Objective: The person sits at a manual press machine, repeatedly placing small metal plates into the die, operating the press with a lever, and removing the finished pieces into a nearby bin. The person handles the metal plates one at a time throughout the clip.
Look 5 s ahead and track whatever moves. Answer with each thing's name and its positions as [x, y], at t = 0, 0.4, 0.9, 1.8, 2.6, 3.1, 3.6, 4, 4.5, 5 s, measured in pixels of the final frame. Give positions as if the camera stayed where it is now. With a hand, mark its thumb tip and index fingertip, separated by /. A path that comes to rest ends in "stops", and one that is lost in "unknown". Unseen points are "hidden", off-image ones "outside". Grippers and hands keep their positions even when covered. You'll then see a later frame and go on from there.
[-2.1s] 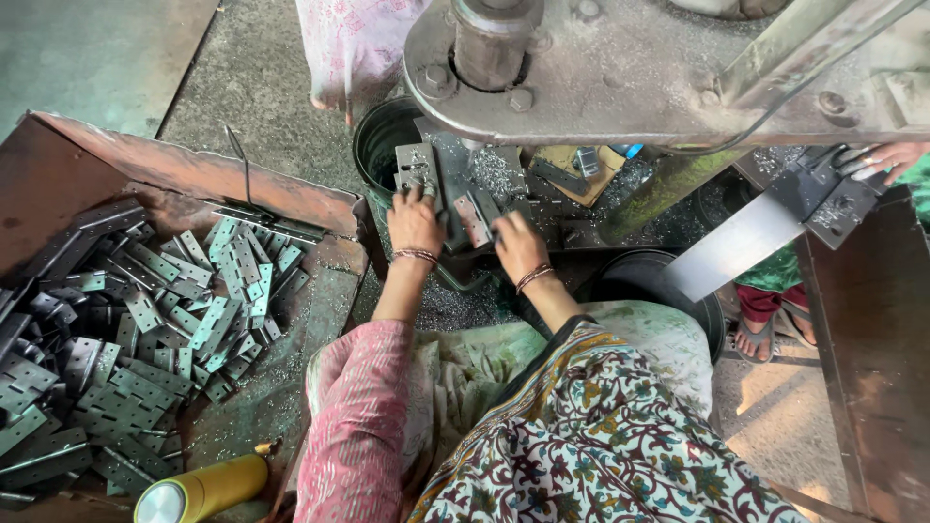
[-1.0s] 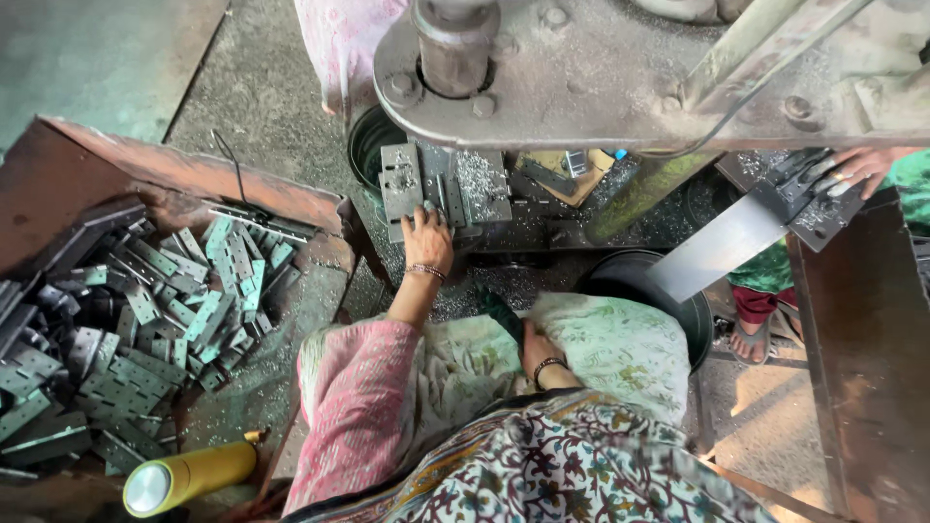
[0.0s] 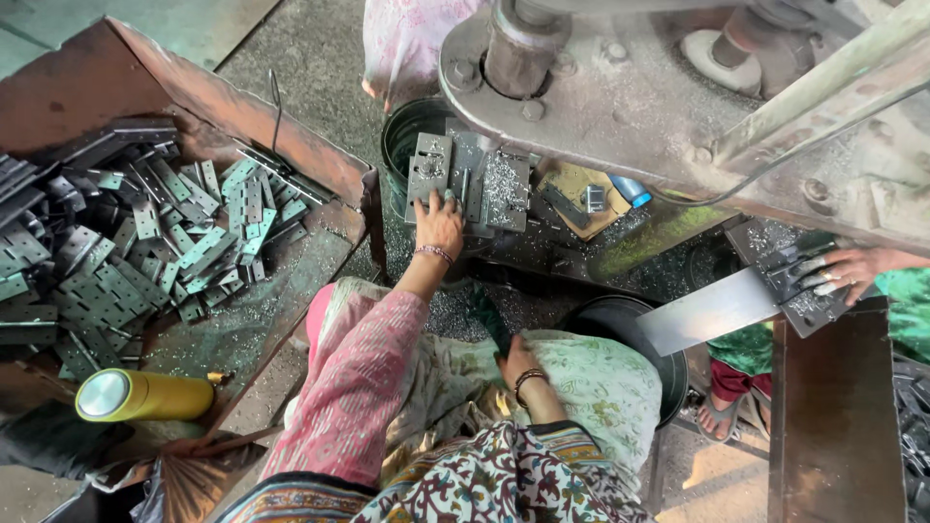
press lever with dark green wrapped handle: [490, 320] [486, 324] [497, 314] [489, 325] [507, 314] [520, 326] [518, 319] [511, 317] [514, 317] [507, 308]
steel hinge plate: [464, 189] [465, 177] [466, 172] [468, 160] hidden hidden hidden hidden hidden hidden
steel hinge plate: hidden hidden hidden hidden [209, 264] [200, 255] [194, 243] [220, 269] [267, 277] [468, 207]
left hand: [459, 218]/[457, 201] [457, 209]/[458, 191] [457, 199]/[458, 187] [463, 195]/[460, 178] [327, 238]/[326, 228] [233, 265]/[226, 258] [228, 250]/[229, 250] [259, 288]/[260, 283] [268, 277]/[252, 266] [440, 202]/[434, 175]
right hand: [499, 348]/[512, 338] [495, 348]/[512, 336] [506, 350]/[526, 338] [491, 358]/[508, 344] [522, 344]/[531, 329] [530, 348]/[535, 335] [532, 343]/[538, 330] [528, 343]/[533, 328] [525, 343]/[532, 329] [517, 337]/[528, 323]

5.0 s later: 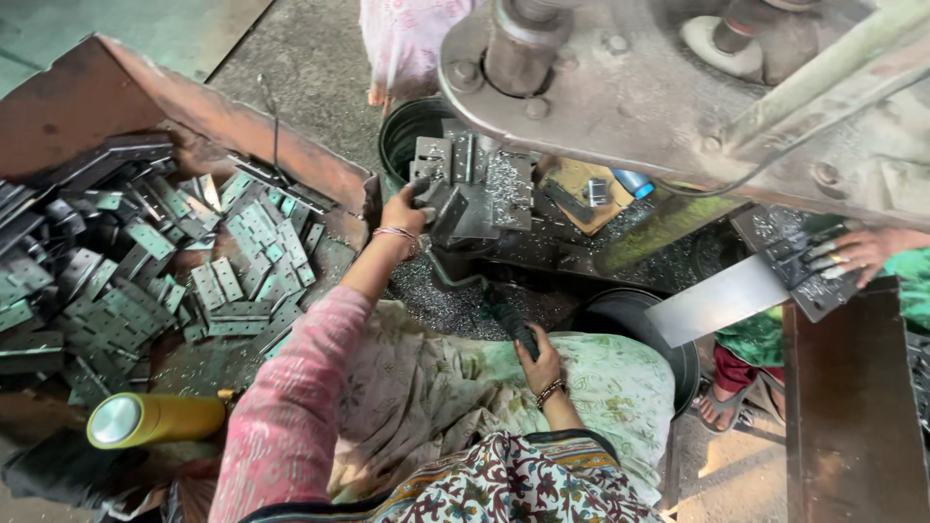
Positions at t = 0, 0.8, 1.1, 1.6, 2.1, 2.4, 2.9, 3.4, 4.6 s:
steel hinge plate: [459, 215] [473, 194] [469, 186] [469, 177] [465, 178] [461, 174] [462, 170] [469, 169] [468, 184]
left hand: [432, 210]/[425, 184] [468, 228]/[463, 224] [467, 228]/[461, 221] [471, 213]/[463, 205] [468, 205]/[463, 192] [467, 201]/[464, 186] [466, 212]/[461, 199] [465, 213]/[459, 202] [466, 224]/[457, 208]
right hand: [517, 341]/[528, 327] [521, 347]/[533, 323] [508, 353]/[523, 331] [519, 352]/[534, 334] [512, 357]/[528, 329] [515, 363]/[530, 339] [514, 352]/[532, 326] [503, 366]/[516, 347] [519, 355]/[532, 335]

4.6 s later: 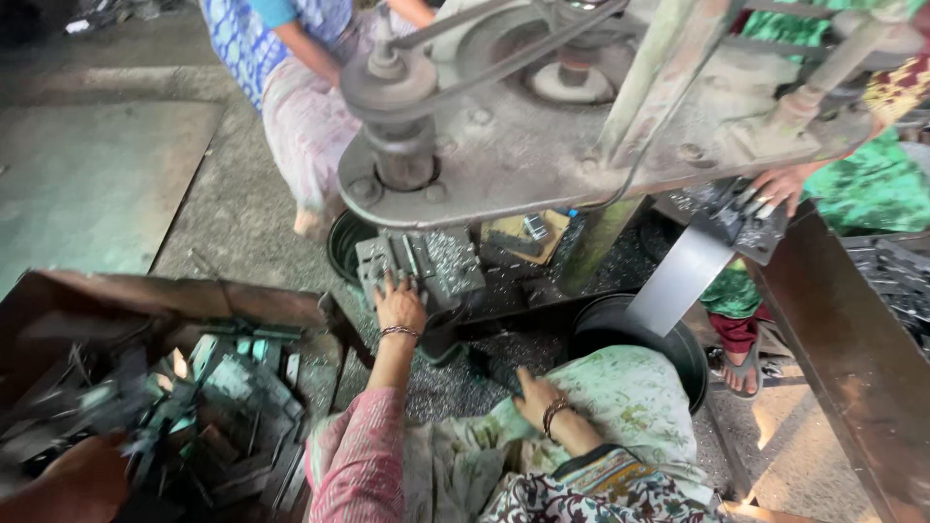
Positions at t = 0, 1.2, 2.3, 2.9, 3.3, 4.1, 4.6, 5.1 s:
steel hinge plate: [411, 259] [431, 285] [463, 279] [428, 281] [422, 275] [407, 277] [409, 277] [414, 257]
left hand: [425, 293]/[412, 280] [436, 315]/[431, 307] [430, 295]/[435, 288] [434, 311]/[419, 290] [428, 294]/[418, 290] [417, 303]/[406, 300] [421, 299]/[410, 290] [417, 289]/[412, 274]
right hand: [517, 399]/[523, 375] [516, 386]/[523, 360] [486, 298]/[488, 288] [451, 315]/[441, 298] [500, 393]/[503, 356] [513, 409]/[507, 369] [512, 412]/[509, 373] [516, 403]/[518, 377]

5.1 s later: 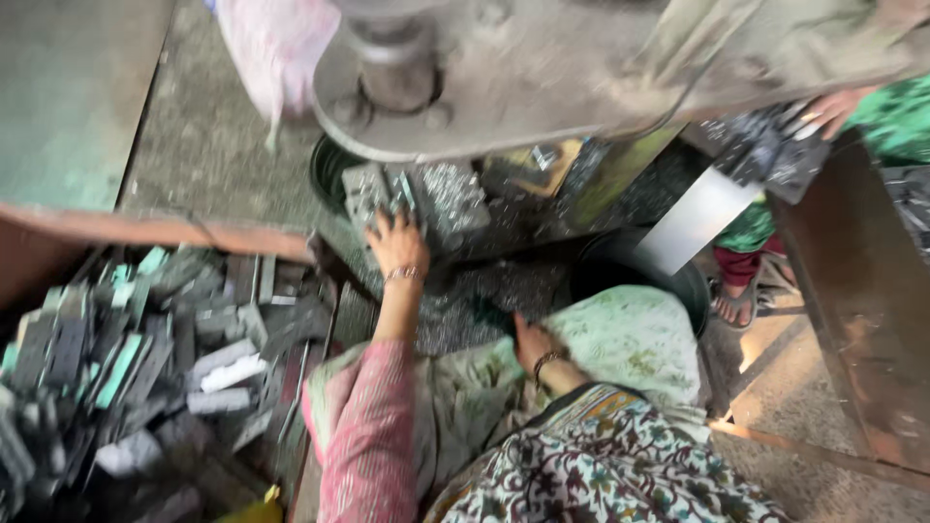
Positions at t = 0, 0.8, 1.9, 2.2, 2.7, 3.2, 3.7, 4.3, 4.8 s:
steel hinge plate: [408, 198] [413, 191] [408, 179] [411, 181] hidden hidden hidden hidden hidden
steel hinge plate: hidden hidden hidden hidden hidden [291, 377] [296, 374] [310, 293] [419, 228]
left hand: [414, 234]/[407, 217] [425, 226]/[407, 207] [422, 218]/[407, 200] [418, 220]/[411, 205] [348, 246]/[323, 225] [289, 412]/[268, 405] [285, 391]/[259, 372] [293, 301]/[258, 274] [408, 255]/[396, 232]

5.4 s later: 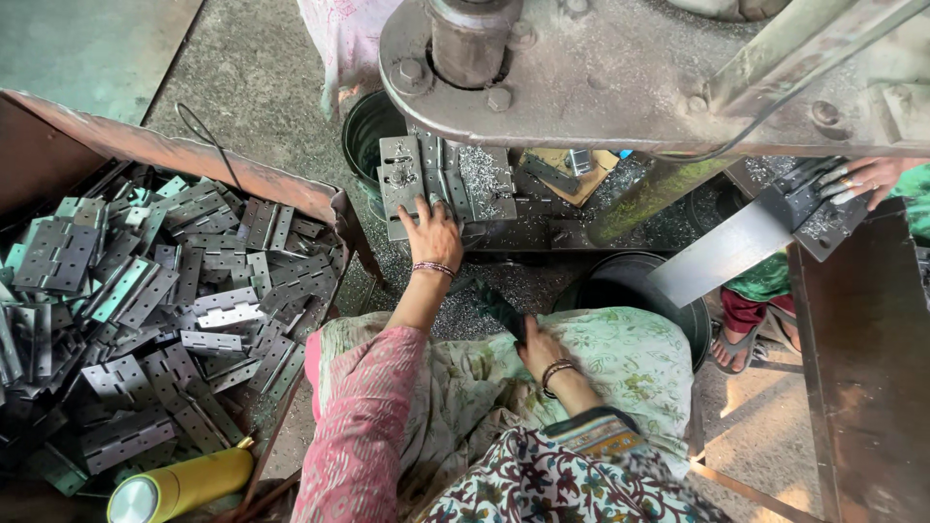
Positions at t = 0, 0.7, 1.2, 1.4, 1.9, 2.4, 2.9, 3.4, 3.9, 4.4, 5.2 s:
steel hinge plate: [449, 198] [448, 187] [448, 175] [443, 174] [443, 175] [447, 176] [442, 167] [437, 172] [447, 218] [453, 219] [489, 231]
left hand: [449, 226]/[442, 213] [445, 219]/[441, 210] [448, 223]/[440, 210] [450, 215]/[437, 195] [450, 219]/[441, 200] [458, 217]/[442, 197] [443, 203]/[432, 186] [443, 202]/[429, 187] [452, 257]/[439, 252] [447, 251]/[442, 238] [447, 226]/[451, 217]
right hand: [517, 346]/[528, 316] [518, 354]/[528, 328] [521, 347]/[534, 317] [520, 353]/[531, 325] [522, 349]/[534, 325] [517, 354]/[526, 331] [516, 355]/[524, 327] [514, 350]/[522, 324] [524, 351]/[532, 329] [529, 349]/[539, 324] [505, 249]/[516, 233]

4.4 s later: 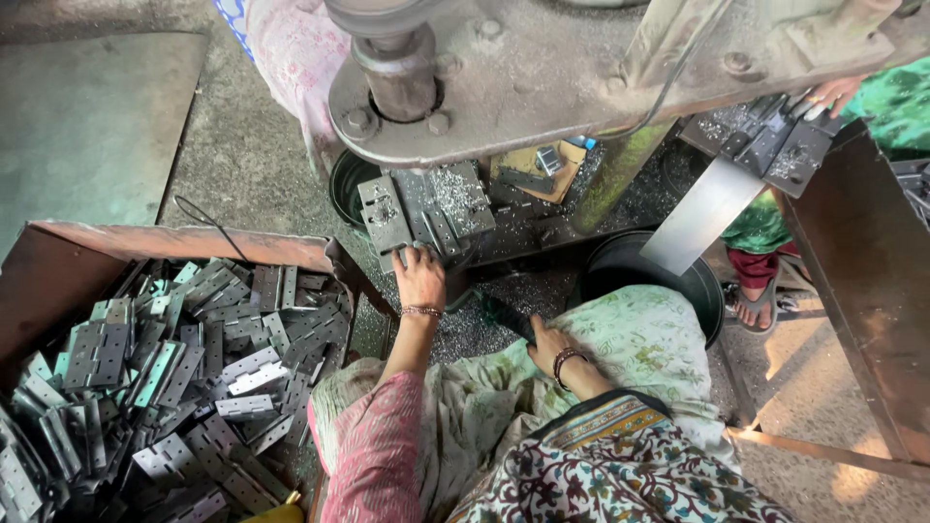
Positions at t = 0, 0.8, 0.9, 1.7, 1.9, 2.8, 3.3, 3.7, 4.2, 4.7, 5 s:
steel hinge plate: [433, 235] [468, 239] [471, 230] [430, 218] [431, 220] [425, 196] [426, 197] [421, 194] [419, 191] [384, 213] hidden
left hand: [433, 267]/[427, 255] [428, 243]/[430, 234] [429, 237]/[427, 226] [446, 242]/[429, 232] [444, 240]/[427, 232] [432, 233]/[426, 224] [439, 234]/[425, 224] [434, 235]/[422, 220] [432, 222]/[415, 211] [406, 243]/[390, 231] [318, 324]/[302, 316]
right hand: [532, 347]/[537, 321] [487, 254]/[493, 237] [492, 244]/[500, 225] [522, 343]/[527, 310] [527, 354]/[530, 320] [529, 345]/[527, 318] [533, 347]/[536, 319] [522, 350]/[526, 322] [528, 349]/[524, 318] [518, 345]/[525, 315] [525, 344]/[527, 324]

